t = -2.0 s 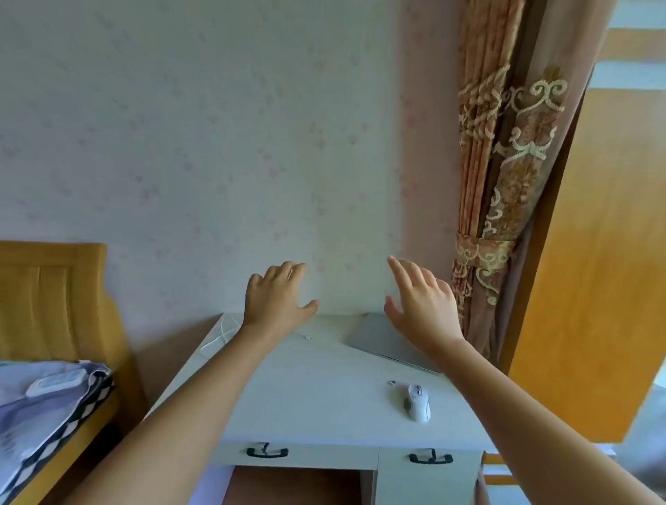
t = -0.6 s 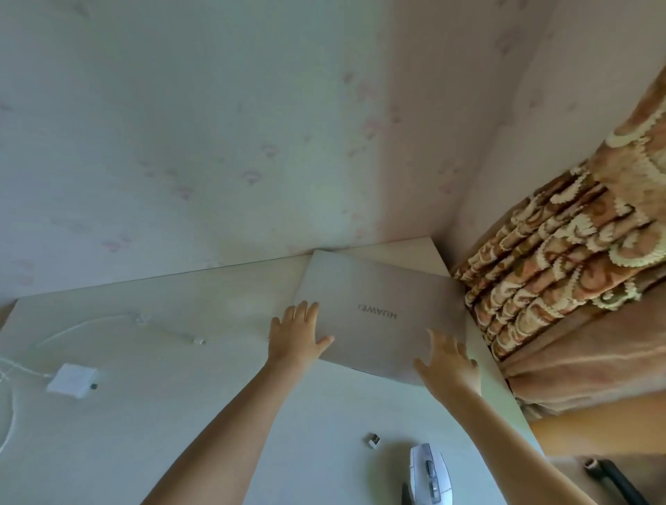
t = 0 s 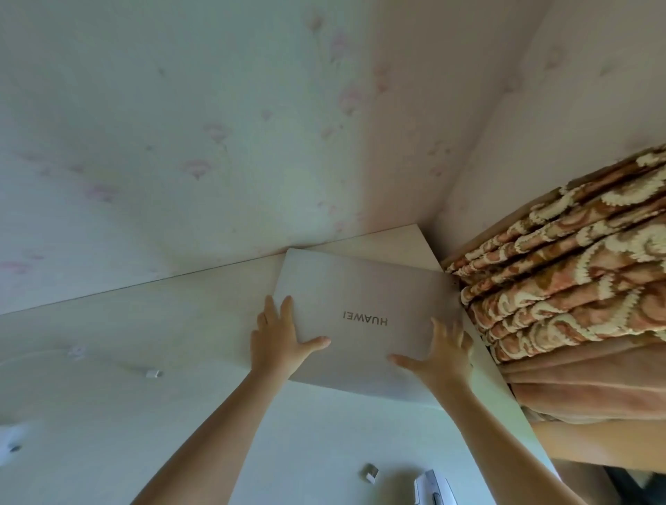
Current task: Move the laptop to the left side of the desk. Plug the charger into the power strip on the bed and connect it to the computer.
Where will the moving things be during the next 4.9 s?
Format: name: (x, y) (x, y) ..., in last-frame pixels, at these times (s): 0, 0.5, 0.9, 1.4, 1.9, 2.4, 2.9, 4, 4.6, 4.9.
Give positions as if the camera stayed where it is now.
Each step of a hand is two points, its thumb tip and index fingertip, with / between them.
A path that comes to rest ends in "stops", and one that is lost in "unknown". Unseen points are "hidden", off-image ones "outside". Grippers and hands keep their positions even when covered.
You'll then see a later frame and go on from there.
silver Huawei laptop: (365, 321) (359, 332) (324, 355) (244, 419) outside outside outside outside stops
left hand: (329, 339)/(287, 297) (317, 347)/(266, 314) (276, 364)/(224, 320) (161, 475)/(87, 426) outside outside outside outside outside outside
right hand: (391, 356)/(438, 315) (394, 363)/(444, 311) (366, 375)/(406, 350) (293, 434)/(334, 385) outside outside outside outside outside outside

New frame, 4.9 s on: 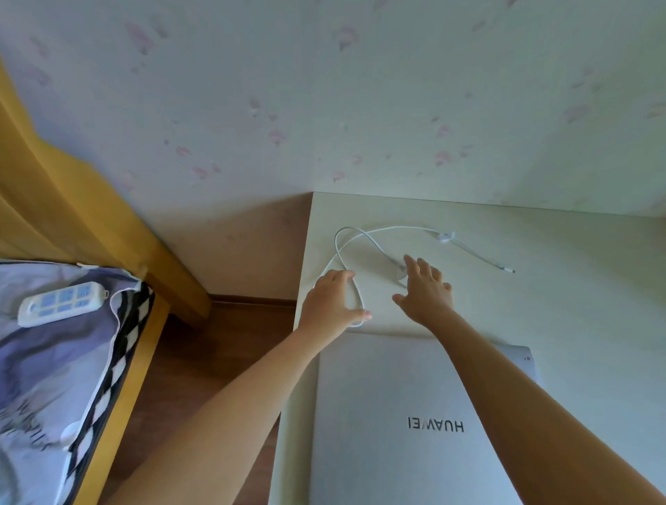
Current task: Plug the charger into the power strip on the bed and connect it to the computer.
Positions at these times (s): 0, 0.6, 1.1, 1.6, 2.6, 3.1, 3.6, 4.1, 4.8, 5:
white charger with cable: (403, 274) (419, 277) (445, 254) (426, 247) (297, 224) outside outside (52, 322) (67, 310) (71, 306)
left hand: (371, 311)/(353, 271) (413, 286)/(414, 262) (452, 251)/(434, 245) (435, 239)/(423, 240) (306, 214)/(300, 217) outside outside (50, 314)/(46, 317) (67, 312)/(65, 300) (67, 307)/(69, 294)
right hand: (396, 294)/(410, 254) (411, 275)/(412, 266) (487, 270)/(498, 252) (474, 253)/(473, 264) (345, 197)/(338, 193) (40, 314)/(29, 296) outside (54, 296)/(55, 291) (80, 295)/(82, 292) (82, 294)/(84, 293)

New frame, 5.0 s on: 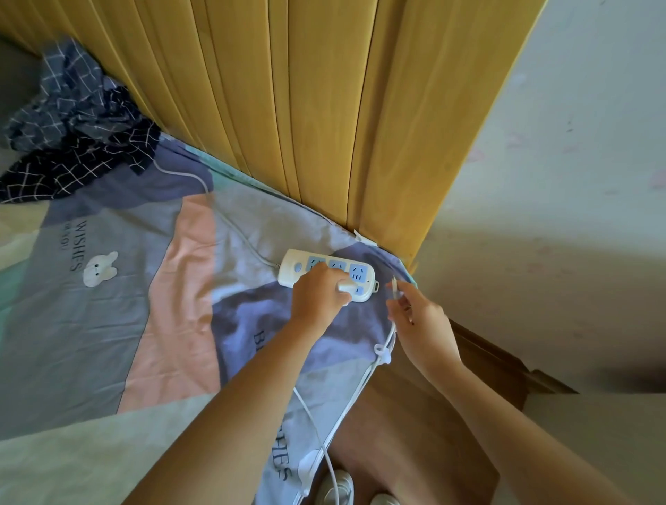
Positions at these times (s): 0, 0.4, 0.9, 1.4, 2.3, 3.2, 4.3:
white charger with cable: (344, 291) (346, 289) (336, 295) (348, 290) (352, 288) (345, 292) (361, 280)
left hand: (346, 294)/(348, 275) (352, 294)/(346, 290) (347, 298)/(339, 279) (355, 293)/(350, 279) (358, 284)/(351, 275) (359, 286)/(351, 282) (379, 258)/(379, 269)
right hand: (393, 299)/(388, 295) (389, 287)/(387, 284) (391, 289)/(387, 285) (392, 286)/(389, 287) (390, 288)/(388, 296) (337, 299)/(353, 292) (381, 290)/(388, 278)

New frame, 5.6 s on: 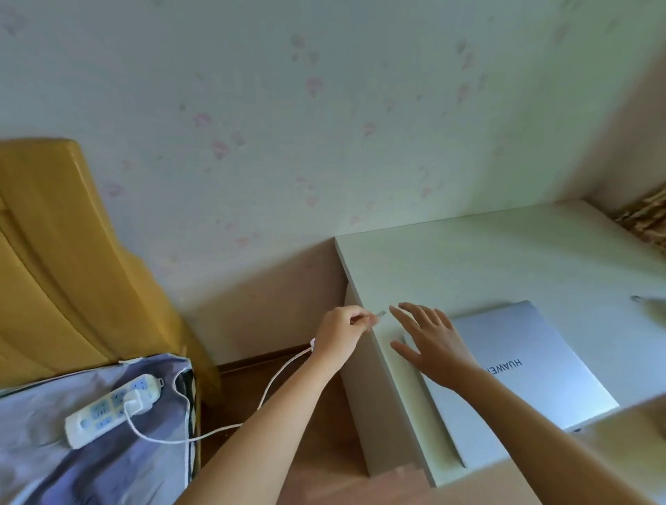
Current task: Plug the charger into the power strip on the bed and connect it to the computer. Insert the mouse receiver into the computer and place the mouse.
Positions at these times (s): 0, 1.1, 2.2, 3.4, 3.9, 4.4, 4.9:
white charger with cable: (135, 402) (197, 381) (204, 376) (340, 354) stops
small USB mouse receiver: (636, 299) (636, 299) (636, 299) (636, 299) (636, 299) (634, 299) (605, 319)
left hand: (380, 314)/(377, 322) (401, 341)/(396, 340) (402, 343)/(402, 340) (534, 370)/(525, 333) (626, 317)/(594, 293) (633, 327)/(596, 296) (574, 302)/(563, 292)
right hand: (392, 341)/(392, 306) (428, 357)/(414, 325) (422, 357)/(414, 330) (573, 367)/(567, 358) (660, 321)/(661, 298) (635, 310)/(634, 297) (608, 320)/(601, 313)

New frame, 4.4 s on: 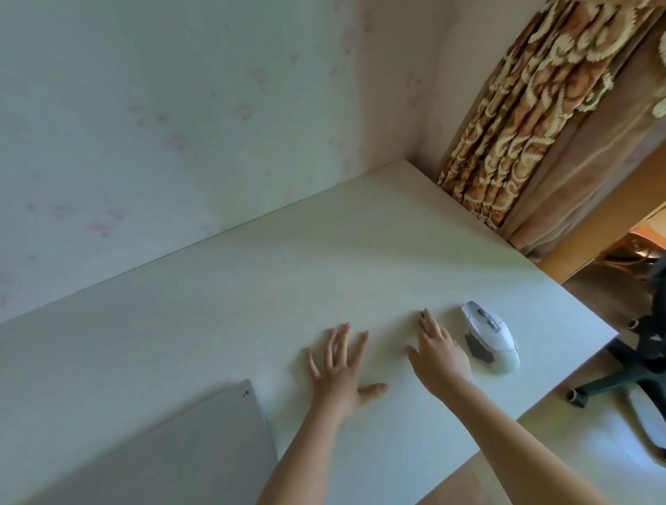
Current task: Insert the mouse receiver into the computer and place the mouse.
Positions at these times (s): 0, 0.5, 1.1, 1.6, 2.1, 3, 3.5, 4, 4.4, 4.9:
small USB mouse receiver: (424, 315) (379, 362) (271, 404) (269, 408) (268, 407) (266, 406) (270, 405) (267, 404) (267, 408) (267, 400)
left hand: (388, 386)/(365, 330) (314, 362)/(310, 341) (256, 364)/(256, 352) (257, 364)/(257, 357) (253, 364)/(256, 357) (252, 362)/(254, 365) stops
right hand: (410, 343)/(419, 316) (374, 369)/(364, 360) (278, 403)/(272, 400) (275, 407)/(270, 411) (266, 404)/(268, 400) (267, 403)/(268, 406) (276, 407)/(272, 398) (273, 401)/(270, 399) (270, 402)/(267, 404) (274, 396)/(266, 394)

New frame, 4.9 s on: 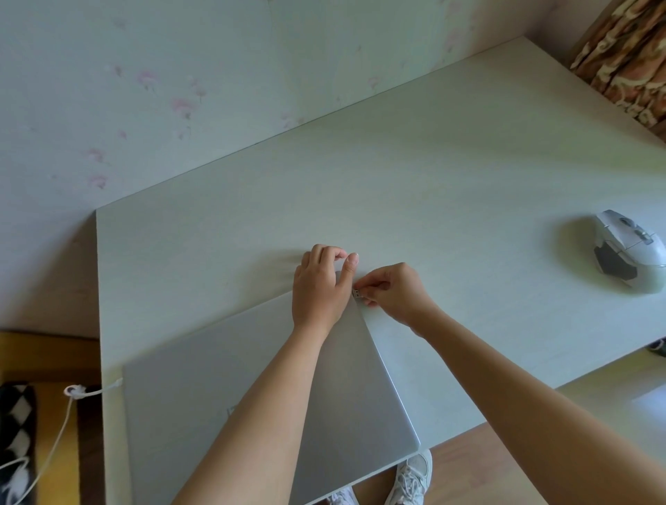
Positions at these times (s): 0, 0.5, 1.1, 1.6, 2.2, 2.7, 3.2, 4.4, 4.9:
silver Huawei laptop: (253, 406) (253, 406) (254, 406) (255, 404) (261, 391) (249, 394) (251, 383) (284, 331) (284, 331)
small USB mouse receiver: (358, 295) (360, 297) (353, 299) (352, 299) (343, 292) (331, 283) (330, 283) hidden (346, 294)
left hand: (351, 255)/(344, 261) (350, 254)/(345, 260) (341, 257)/(329, 280) (337, 256)/(325, 277) (331, 241)/(313, 264) (318, 227)/(305, 258) (316, 226)/(312, 261) (391, 245)/(386, 238) (488, 257)/(475, 240)
right hand: (366, 291)/(357, 288) (370, 294)/(363, 294) (361, 297)/(361, 295) (354, 295)/(356, 295) (344, 285)/(345, 283) (331, 277)/(334, 277) (329, 278)/(332, 276) (409, 276)/(407, 248) (594, 249)/(604, 217)

